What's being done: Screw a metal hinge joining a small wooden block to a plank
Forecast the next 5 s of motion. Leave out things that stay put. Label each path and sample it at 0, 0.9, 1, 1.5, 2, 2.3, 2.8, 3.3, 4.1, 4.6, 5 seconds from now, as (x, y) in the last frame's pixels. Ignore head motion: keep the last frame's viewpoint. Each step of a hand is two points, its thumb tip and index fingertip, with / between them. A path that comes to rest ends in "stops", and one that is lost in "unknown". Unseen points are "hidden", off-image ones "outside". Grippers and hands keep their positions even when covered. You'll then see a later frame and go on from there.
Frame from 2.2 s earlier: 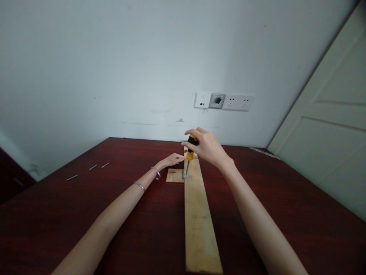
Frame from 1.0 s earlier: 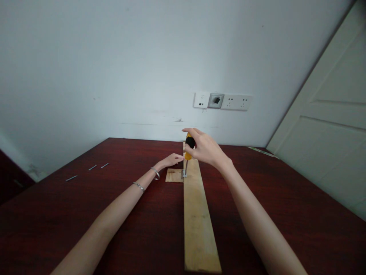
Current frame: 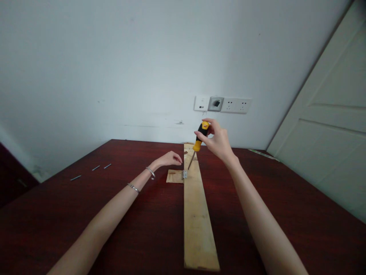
yellow and black screwdriver: (197, 145) (197, 172) stops
metal hinge: (185, 175) hidden hidden hidden hidden hidden hidden (187, 171) (188, 160) stops
left hand: (181, 165)/(182, 164) (184, 178)/(185, 177) (183, 178)/(185, 178) (183, 177)/(185, 177) (184, 176)/(186, 175) (185, 175)/(186, 174) (185, 176)/(187, 176) (186, 176)/(188, 175) (186, 158)/(186, 158) stops
right hand: (197, 133)/(201, 122) (192, 159)/(192, 159) (192, 159)/(193, 159) (193, 159)/(192, 159) (192, 159)/(193, 160) (192, 159)/(193, 160) (192, 159)/(193, 160) (190, 161)/(192, 159) (190, 162)/(189, 163) (189, 160)/(187, 161) (191, 155)/(190, 157)

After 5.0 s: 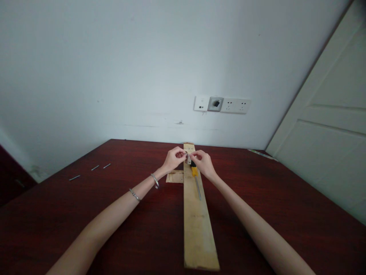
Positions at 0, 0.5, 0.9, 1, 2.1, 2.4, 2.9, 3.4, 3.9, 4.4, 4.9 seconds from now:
metal hinge: (189, 160) (190, 162) (191, 163) (191, 163) (191, 159) (190, 158) (186, 163) (163, 170) (110, 184) (104, 183) (103, 183)
left hand: (186, 156)/(186, 156) (188, 160)/(188, 160) (189, 159)/(189, 160) (189, 159)/(189, 160) (189, 155)/(189, 156) (188, 154)/(188, 155) (185, 147)/(184, 148) (145, 147)/(145, 148) (85, 177)/(79, 182) (76, 189)/(72, 192) (76, 190)/(72, 194)
right hand: (191, 155)/(190, 157) (192, 157)/(190, 159) (193, 158)/(191, 160) (193, 157)/(192, 159) (190, 161)/(190, 155) (189, 160)/(189, 155) (186, 165)/(187, 160) (163, 172)/(163, 168) (109, 186)/(111, 183) (103, 184)/(104, 182) (104, 184)/(106, 182)

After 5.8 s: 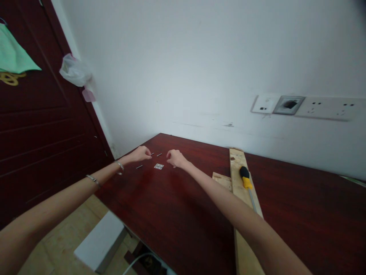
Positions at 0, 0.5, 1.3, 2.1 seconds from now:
yellow and black screwdriver: (248, 184) (248, 184) (225, 180) (175, 172)
small wooden block: (222, 180) (222, 180) (193, 152) (151, 161)
left hand: (151, 158)/(150, 159) (203, 175)/(205, 162) (191, 159)/(194, 152) (146, 166)/(155, 155)
right hand: (168, 162)/(167, 159) (238, 167)/(244, 165) (219, 171)/(222, 169) (171, 167)/(173, 164)

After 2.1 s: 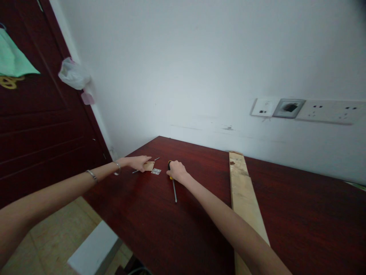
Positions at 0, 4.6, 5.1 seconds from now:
long wooden plank: (246, 202) (180, 159) (180, 159)
right hand: (169, 173)/(170, 169) (184, 177)/(190, 162) (187, 170)/(192, 159)

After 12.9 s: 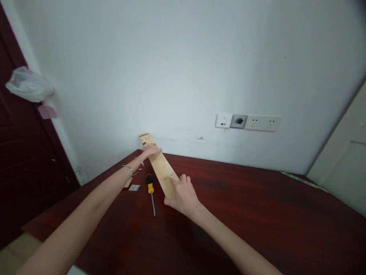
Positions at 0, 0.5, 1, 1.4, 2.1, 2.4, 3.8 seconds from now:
long wooden plank: (162, 168) (186, 189) (214, 217) (225, 226) (223, 224) (224, 223) (225, 218)
right hand: (166, 201)/(170, 179) (190, 235)/(197, 216) outside/(227, 251) outside/(237, 263) outside/(234, 256) outside/(235, 255) (230, 274)/(237, 252)

